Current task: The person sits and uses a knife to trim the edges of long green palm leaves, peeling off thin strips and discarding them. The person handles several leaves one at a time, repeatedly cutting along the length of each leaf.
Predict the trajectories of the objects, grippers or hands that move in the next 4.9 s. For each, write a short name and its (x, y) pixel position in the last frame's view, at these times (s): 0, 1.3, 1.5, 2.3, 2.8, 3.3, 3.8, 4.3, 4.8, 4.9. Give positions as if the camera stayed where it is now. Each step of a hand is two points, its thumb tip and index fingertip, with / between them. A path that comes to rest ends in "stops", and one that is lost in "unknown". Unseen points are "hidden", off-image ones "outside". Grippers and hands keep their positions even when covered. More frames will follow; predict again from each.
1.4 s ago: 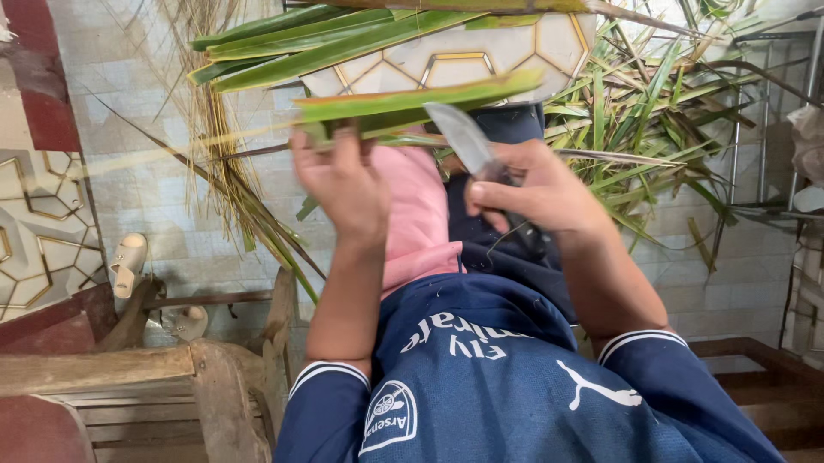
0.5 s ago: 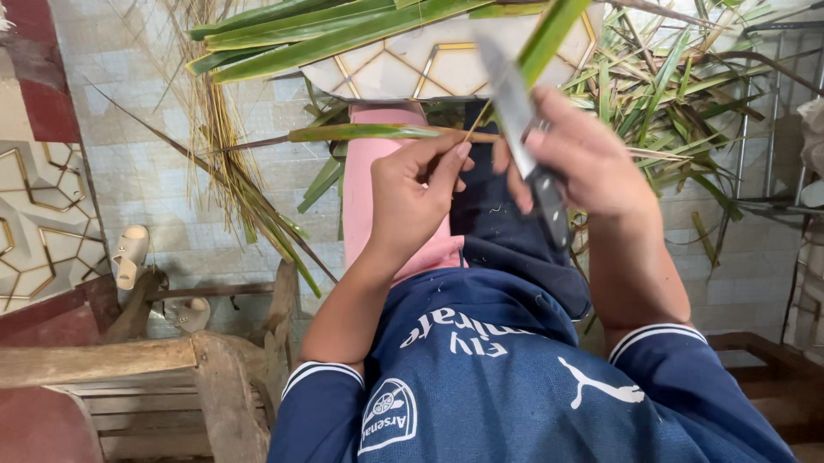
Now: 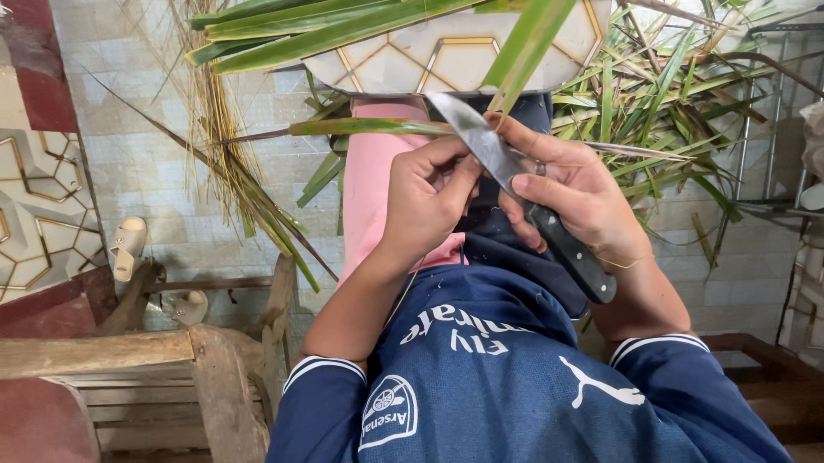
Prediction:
black-handled knife: (518, 190) (532, 183) (547, 171) (569, 146) (557, 153) (567, 136) (570, 122) (634, 81) (538, 135) (540, 137)
long green palm leaf: (512, 80) (514, 97) (522, 99) (552, 117) (540, 129) (548, 129) (542, 121) (542, 109) (495, 93) (494, 96)
left hand: (481, 153)/(488, 170) (482, 185)/(490, 172) (478, 198)/(484, 187) (475, 226)/(482, 217) (475, 229)/(482, 221) (457, 246)/(474, 234) (464, 225)/(476, 222) (461, 229)/(471, 227) (495, 171)/(492, 164) (497, 179)/(492, 165)
right hand: (514, 180)/(488, 117) (530, 177)/(522, 111) (540, 165)/(528, 102) (567, 146)/(567, 76) (558, 155)/(553, 104) (565, 120)/(574, 132) (570, 96)/(560, 83) outside/(651, 10) (529, 132)/(505, 79) (531, 126)/(510, 77)

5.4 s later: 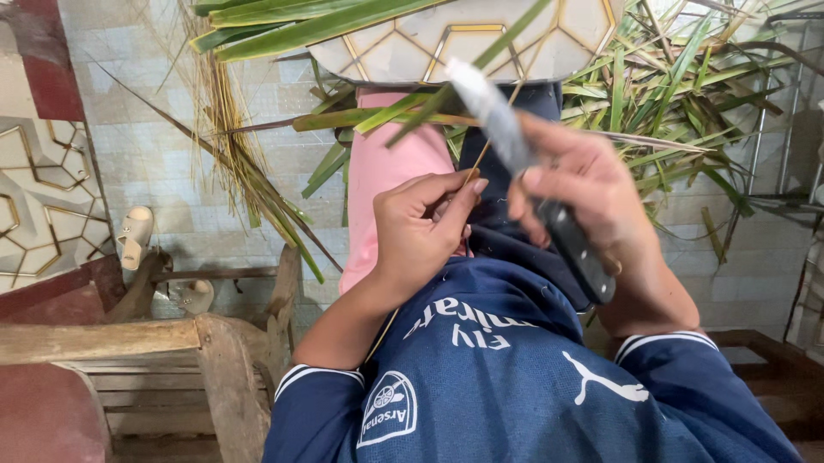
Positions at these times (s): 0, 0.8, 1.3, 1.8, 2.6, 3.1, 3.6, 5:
black-handled knife: (530, 177) (517, 211) (578, 142) (594, 140) (525, 198) (594, 139) (682, 85) (509, 224)
long green palm leaf: (509, 103) (511, 135) (533, 125) (534, 130) (512, 128) (531, 144) (497, 127) hidden
short green leaf strip: hidden hidden hidden hidden (509, 293) (509, 293) (509, 293) (545, 271)
left hand: (477, 184)/(480, 178) (476, 193)/(485, 194) (464, 220)/(469, 216) (466, 230)/(466, 216) (473, 209)/(480, 202) (469, 234)/(473, 225) (433, 234)/(447, 228) (325, 39)/outside
right hand: (527, 185)/(497, 119) (508, 207)/(487, 152) (572, 137)/(549, 82) (583, 130)/(559, 85) (523, 200)/(498, 135) (585, 139)/(565, 97) (685, 53)/outside (497, 262)/(487, 217)

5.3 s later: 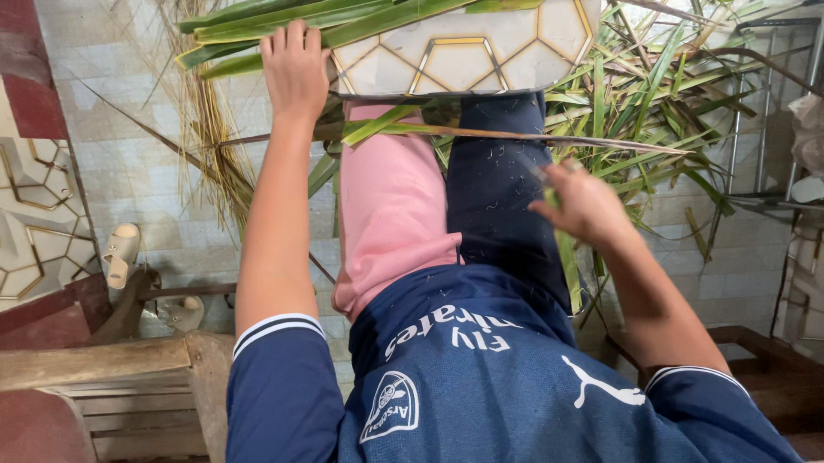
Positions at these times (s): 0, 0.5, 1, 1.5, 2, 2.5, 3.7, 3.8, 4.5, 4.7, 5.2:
black-handled knife: (551, 186) (514, 186) (519, 208) (515, 208) (531, 180) (536, 182) (552, 174) (533, 193) (536, 179) (525, 205) (534, 195)
long green palm leaf: (354, 31) (457, 109) (504, 123) (500, 119) (531, 125) (512, 116) (539, 117) (526, 121) (527, 132) (518, 137) (521, 150)
left hand: (330, 48)/(315, 33) (438, 133)/(425, 122) (464, 155)/(463, 161) (469, 143)/(466, 144) (488, 148)/(484, 126) (482, 149)/(488, 143) (461, 206)/(458, 200) (452, 201)/(462, 181) (486, 218)/(494, 185) (488, 197)/(506, 188) (466, 217)/(484, 198)
right hand: (532, 206)/(540, 173) (505, 178)/(492, 135) (514, 189)/(498, 130) (514, 204)/(495, 131) (530, 167)/(505, 113) (536, 171)/(514, 114) (545, 164)/(533, 102) (524, 175)/(519, 110) (527, 171)/(540, 104) (517, 195)/(522, 128) (526, 187)/(537, 122)

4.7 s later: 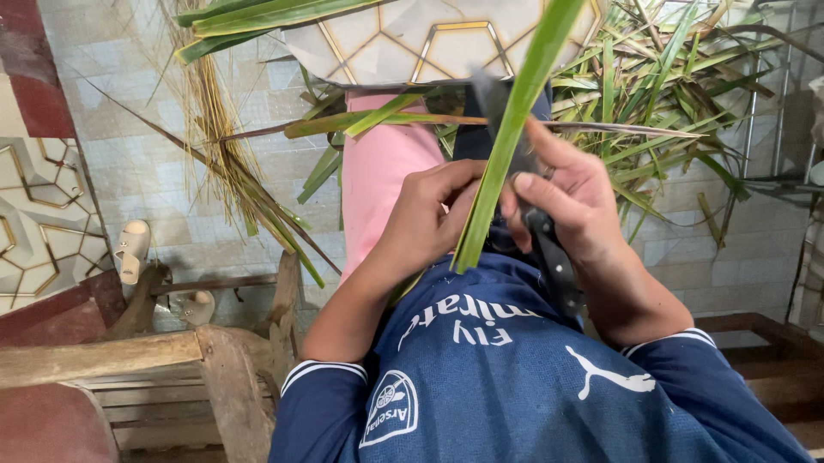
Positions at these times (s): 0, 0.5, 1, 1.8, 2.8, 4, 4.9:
black-handled knife: (525, 190) (535, 180) (549, 170) (542, 170) (520, 200) (551, 178) (537, 179)
long green palm leaf: (515, 118) (517, 131) (523, 145) (514, 149) (513, 178) (535, 153) (515, 166)
left hand: (487, 182)/(506, 173) (465, 203)/(483, 184) (465, 215)/(479, 208) (466, 215)/(478, 200) (481, 207)/(492, 194) (459, 205)/(471, 198) (437, 211)/(444, 207)
right hand: (517, 180)/(521, 110) (527, 172)/(536, 104) (543, 166)/(557, 99) (536, 164)/(552, 97) (511, 205)/(512, 132) (547, 178)/(563, 105) (527, 181)/(515, 122)

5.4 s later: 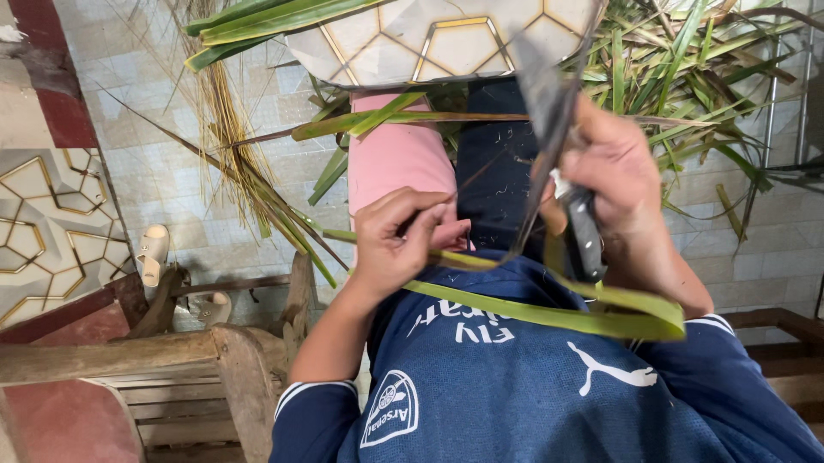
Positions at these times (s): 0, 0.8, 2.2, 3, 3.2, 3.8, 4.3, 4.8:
black-handled knife: (563, 165) (567, 177) (629, 113) (711, 44) (649, 68) (666, 32) (499, 184) (516, 172)
long green palm leaf: (534, 161) (531, 154) (513, 131) (521, 97) (463, 88) (516, 99) (474, 102) (486, 126)
left hand: (443, 201)/(453, 199) (428, 207)/(432, 204) (438, 174)/(449, 166) (423, 173)/(427, 168) (429, 143)/(431, 137) (451, 165)/(456, 161) (449, 134)/(452, 137) (454, 149)/(479, 153)
right hand: (551, 167)/(554, 95) (566, 186)/(548, 107) (609, 63)/(608, 102) outside/(687, 31) (639, 17)/(625, 39) outside (489, 170)/(475, 106) (509, 158)/(498, 95)

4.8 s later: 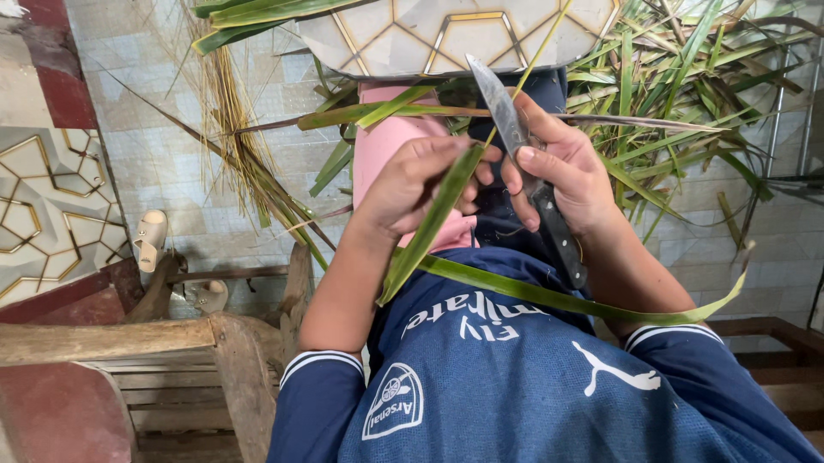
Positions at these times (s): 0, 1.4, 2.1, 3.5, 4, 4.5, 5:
black-handled knife: (528, 170) (579, 140) (556, 157) (517, 208) (543, 172) (576, 146) (584, 139)
long green palm leaf: (500, 122) (519, 132) (507, 142) (508, 163) (519, 144) (521, 145) (523, 137)
left hand: (466, 144)/(490, 149) (432, 209)/(442, 204) (433, 209)/(443, 179) (473, 187)/(491, 192) (469, 184)/(485, 179) (455, 197)/(462, 213) (439, 204)/(452, 202)
right hand: (521, 155)/(514, 92) (577, 124)/(567, 64) (554, 146)/(557, 81) (512, 201)/(498, 140) (537, 171)/(531, 106) (569, 141)/(559, 68) (579, 144)/(574, 70)

